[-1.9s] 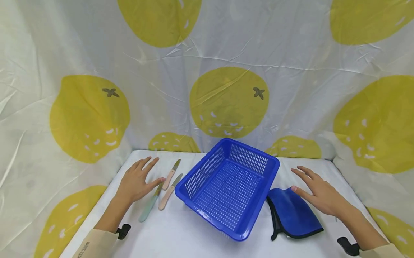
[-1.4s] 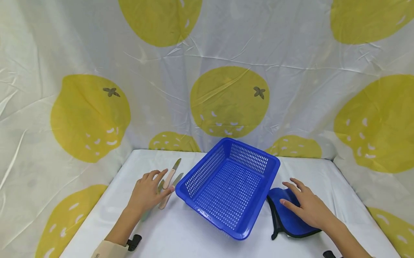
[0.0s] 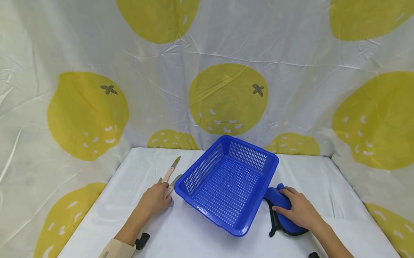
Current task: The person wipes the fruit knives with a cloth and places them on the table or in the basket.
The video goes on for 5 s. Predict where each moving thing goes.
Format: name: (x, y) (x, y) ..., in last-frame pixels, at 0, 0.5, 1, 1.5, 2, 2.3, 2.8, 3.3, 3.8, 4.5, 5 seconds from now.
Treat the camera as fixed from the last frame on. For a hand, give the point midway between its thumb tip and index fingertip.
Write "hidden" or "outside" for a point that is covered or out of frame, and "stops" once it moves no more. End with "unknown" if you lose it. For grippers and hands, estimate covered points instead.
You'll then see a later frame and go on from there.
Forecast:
pink-handled fruit knife: (171, 188) (169, 189) (168, 173) (181, 168) (199, 165) (211, 165) (215, 170) stops
blue cloth with black trim: (285, 210) (286, 210) (289, 202) (276, 182) (262, 176) (247, 175) (234, 177) (231, 176) (234, 174) (255, 164) (242, 169)
left hand: (164, 193) (163, 190) (164, 175) (177, 168) (195, 168) (206, 169) (215, 172) stops
right hand: (272, 200) (272, 198) (282, 191) (272, 176) (254, 170) (240, 170) (226, 176) (223, 174) (226, 171) (249, 158) (236, 166)

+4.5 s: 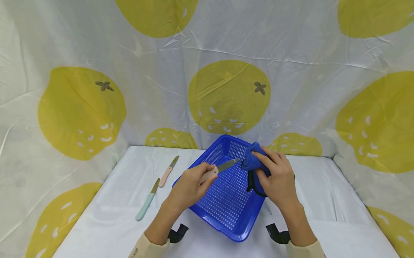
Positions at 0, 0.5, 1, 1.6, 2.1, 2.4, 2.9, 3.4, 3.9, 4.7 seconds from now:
blue cloth with black trim: (257, 168) (244, 173) (231, 179) (237, 175) (254, 167) (258, 167) (240, 174) (230, 180) (235, 177) (259, 168)
right hand: (251, 161) (237, 168) (221, 176) (229, 171) (247, 163) (253, 160) (234, 169) (220, 178) (227, 173) (254, 160)

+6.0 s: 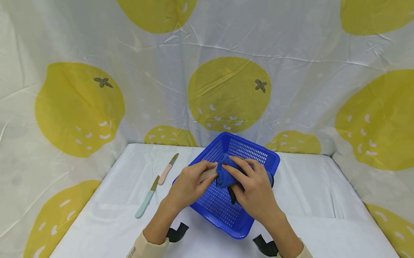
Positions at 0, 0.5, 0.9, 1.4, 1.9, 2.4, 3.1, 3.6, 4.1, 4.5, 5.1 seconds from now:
pink-handled fruit knife: (214, 171) (217, 169) (217, 168) (215, 167) (216, 167) (213, 171) (217, 169) (218, 168) (213, 165) (209, 161) (214, 162)
blue cloth with black trim: (232, 176) (241, 172) (250, 166) (251, 166) (233, 175) (230, 178) (239, 172) (254, 166) (258, 165) (258, 165) (247, 169)
left hand: (212, 173) (212, 173) (211, 173) (210, 171) (212, 171) (212, 172) (213, 172) (212, 173) (208, 168) (205, 164) (209, 167)
right hand: (222, 174) (233, 168) (244, 162) (246, 162) (226, 173) (221, 175) (232, 168) (248, 159) (255, 155) (256, 155) (244, 161)

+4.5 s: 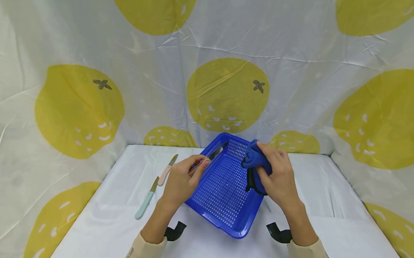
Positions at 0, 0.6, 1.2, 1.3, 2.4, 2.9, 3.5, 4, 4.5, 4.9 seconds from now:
pink-handled fruit knife: (208, 161) (213, 162) (211, 169) (211, 170) (218, 169) (214, 165) (211, 170) (216, 170) stops
blue cloth with black trim: (257, 165) (246, 168) (229, 178) (229, 179) (246, 168) (245, 168) (228, 179) (232, 176) (244, 171) (254, 165)
left hand: (204, 164) (208, 167) (210, 170) (210, 170) (211, 174) (208, 170) (209, 172) stops
right hand: (254, 155) (243, 160) (222, 173) (221, 173) (242, 160) (242, 160) (220, 174) (225, 170) (239, 161) (250, 155)

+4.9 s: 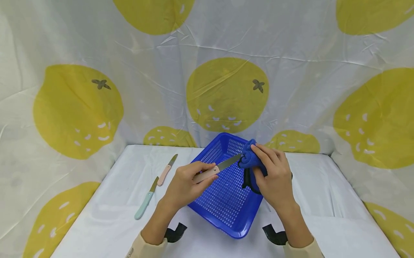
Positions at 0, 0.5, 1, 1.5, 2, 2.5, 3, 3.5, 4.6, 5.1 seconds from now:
blue cloth with black trim: (254, 165) (240, 172) (228, 179) (233, 176) (242, 172) (257, 165) (242, 173) (227, 181) (247, 170) (254, 167)
right hand: (249, 155) (236, 164) (221, 174) (225, 170) (235, 164) (253, 154) (239, 164) (221, 175) (242, 161) (250, 157)

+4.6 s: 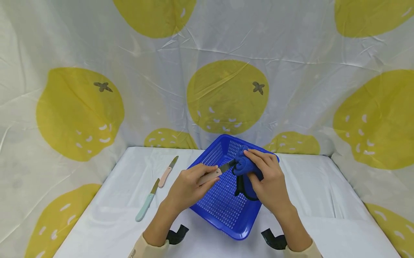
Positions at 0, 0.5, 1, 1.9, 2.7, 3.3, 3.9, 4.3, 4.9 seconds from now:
pink-handled fruit knife: (219, 171) (216, 167) (217, 169) (217, 171) (214, 165) (217, 163) (245, 192) stops
blue cloth with black trim: (247, 171) (254, 167) (234, 179) (236, 179) (257, 168) stops
left hand: (213, 177) (210, 173) (211, 172) (212, 175) (208, 170) (210, 170) (199, 165) (170, 155) (164, 165)
right hand: (242, 162) (250, 158) (226, 170) (228, 168) (253, 155) stops

